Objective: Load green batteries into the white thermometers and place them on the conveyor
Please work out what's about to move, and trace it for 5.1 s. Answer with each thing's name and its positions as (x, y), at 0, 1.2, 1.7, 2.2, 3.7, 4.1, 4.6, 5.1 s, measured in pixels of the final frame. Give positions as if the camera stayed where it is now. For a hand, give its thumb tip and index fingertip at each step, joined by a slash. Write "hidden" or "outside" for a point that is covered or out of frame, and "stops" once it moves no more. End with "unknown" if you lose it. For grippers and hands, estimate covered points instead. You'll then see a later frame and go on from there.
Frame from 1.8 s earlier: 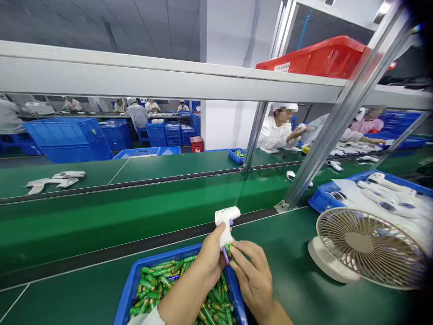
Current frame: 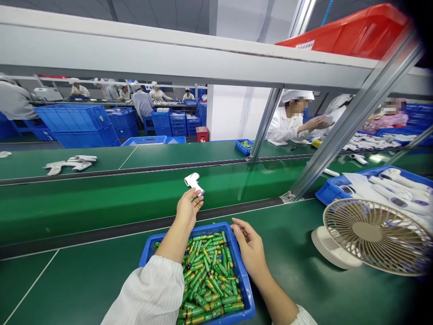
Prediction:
left hand: (195, 190)/(195, 188) (231, 271)/(234, 264) unknown
right hand: (235, 226)/(232, 221) (233, 225)/(227, 223) (233, 226)/(228, 222) (233, 227)/(228, 221) (237, 230)/(238, 213) (240, 224)/(234, 216) (241, 226)/(230, 219) (233, 233)/(237, 208)

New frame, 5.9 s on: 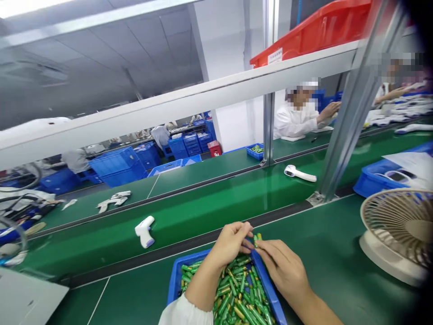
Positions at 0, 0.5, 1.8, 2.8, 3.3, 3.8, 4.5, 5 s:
white and purple thermometer: (145, 230) (157, 225) (248, 223) (250, 227) (253, 229) (249, 227) (253, 225) (198, 201)
pair of green batteries: (257, 240) (259, 238) (254, 248) (254, 248) (256, 246) hidden hidden hidden
left hand: (250, 219)/(253, 230) (164, 225)/(158, 225) (249, 223)/(257, 231) (250, 224)/(258, 233) (254, 226)/(263, 236) (257, 228)/(262, 240) (256, 224)/(261, 235) (207, 215)/(204, 207)
right hand: (262, 250)/(254, 243) (263, 248)/(258, 241) (264, 260)/(255, 253) (257, 260)/(254, 254) (265, 250)/(259, 235) (265, 246)/(260, 244) (263, 247)/(257, 243) (257, 243)/(253, 233)

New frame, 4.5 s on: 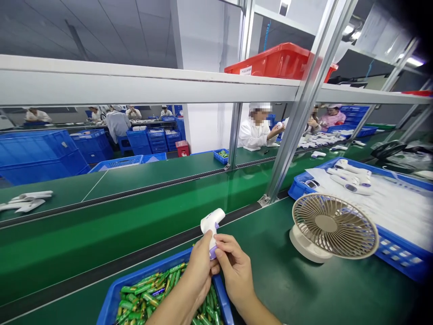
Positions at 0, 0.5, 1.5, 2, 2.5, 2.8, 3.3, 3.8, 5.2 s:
white and purple thermometer: (212, 228) (254, 175) stops
left hand: (215, 226)/(218, 238) (165, 220)/(162, 212) (166, 217)/(164, 215) (170, 217)/(170, 216) (193, 225)/(197, 222) (213, 244)/(213, 221) (210, 243)/(209, 216) (208, 243)/(209, 220) (214, 242)/(213, 220)
right hand: (219, 250)/(214, 246) (214, 247)/(212, 236) (175, 296)/(165, 309) unknown

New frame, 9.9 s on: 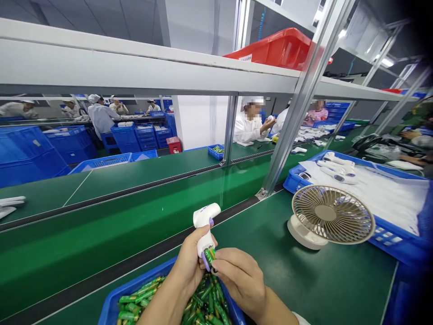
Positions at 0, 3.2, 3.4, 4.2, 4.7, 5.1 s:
white and purple thermometer: (205, 229) (191, 191) stops
right hand: (221, 270)/(211, 263) (215, 239)/(209, 243) (216, 239)/(209, 243) (214, 241)/(209, 243) stops

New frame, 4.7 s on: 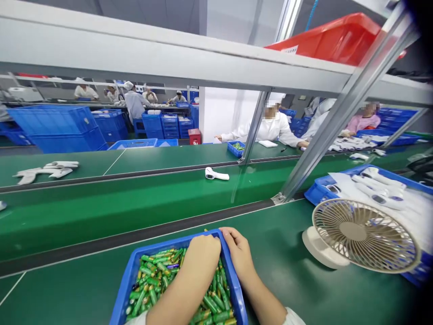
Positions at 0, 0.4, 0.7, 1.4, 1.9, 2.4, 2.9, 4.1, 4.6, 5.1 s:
pair of green batteries: hidden hidden hidden hidden (220, 261) (220, 229) (221, 238) (227, 230) (229, 229) (222, 228)
left hand: (211, 249)/(215, 250) (210, 253)/(212, 252) (216, 257)/(214, 254) (211, 260)/(214, 264) (222, 268)/(218, 261) (227, 229)/(222, 219) (226, 226)/(222, 227) (230, 230)/(232, 223) (229, 232)/(234, 224) (225, 230)/(227, 215)
right hand: (224, 229)/(218, 231) (224, 229)/(217, 232) (224, 228)/(218, 231) (225, 229)/(219, 231) (225, 229)/(219, 231) (227, 242)/(224, 228) (227, 242)/(221, 233) (230, 237)/(230, 234) (231, 233)/(225, 225) (228, 235)/(219, 234)

